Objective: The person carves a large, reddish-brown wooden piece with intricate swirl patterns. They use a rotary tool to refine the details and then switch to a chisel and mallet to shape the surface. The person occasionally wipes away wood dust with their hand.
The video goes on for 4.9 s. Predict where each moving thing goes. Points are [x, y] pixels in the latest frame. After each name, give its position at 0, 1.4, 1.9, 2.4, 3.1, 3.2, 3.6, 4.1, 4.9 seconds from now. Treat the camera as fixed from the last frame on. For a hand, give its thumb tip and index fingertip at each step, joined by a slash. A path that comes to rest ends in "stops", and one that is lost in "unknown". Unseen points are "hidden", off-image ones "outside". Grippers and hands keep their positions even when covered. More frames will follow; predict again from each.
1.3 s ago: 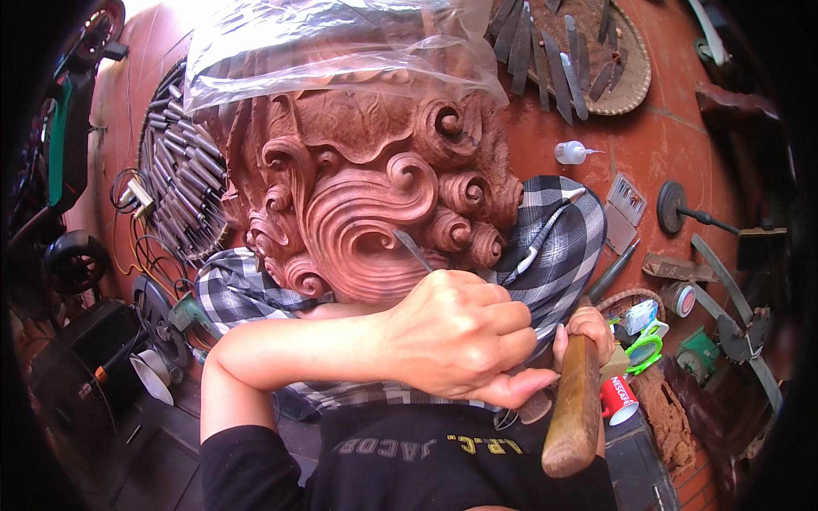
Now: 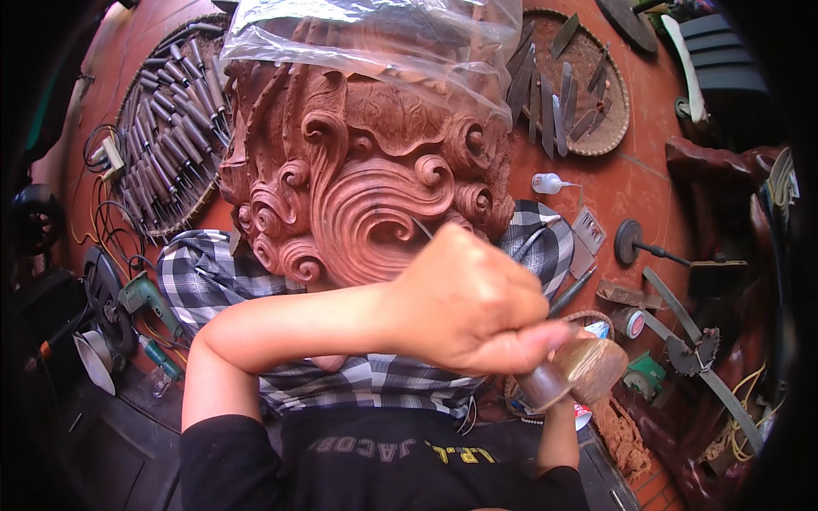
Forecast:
metal carving chisel: [424, 231] [496, 263] [458, 215] [455, 215] [440, 216] [440, 217] [494, 250] [447, 215] [475, 277]
wooden mallet: [588, 367] [663, 329] [618, 325] [620, 329] [652, 355] [652, 309] [666, 333] [611, 321] [594, 298]
left hand: [553, 358]/[497, 329] [612, 374]/[569, 347] [628, 257]/[577, 255] [628, 259]/[573, 259] [618, 229]/[572, 243] [621, 220]/[572, 237] [662, 318]/[600, 293] [609, 270]/[551, 260] [585, 357]/[548, 333]
right hand: [545, 339]/[563, 345] [559, 339]/[588, 315] [546, 332]/[568, 323] [543, 336]/[569, 322] [584, 327]/[608, 319] [583, 326]/[606, 317] [570, 328]/[592, 322] [538, 332]/[561, 321] [527, 326]/[541, 320]

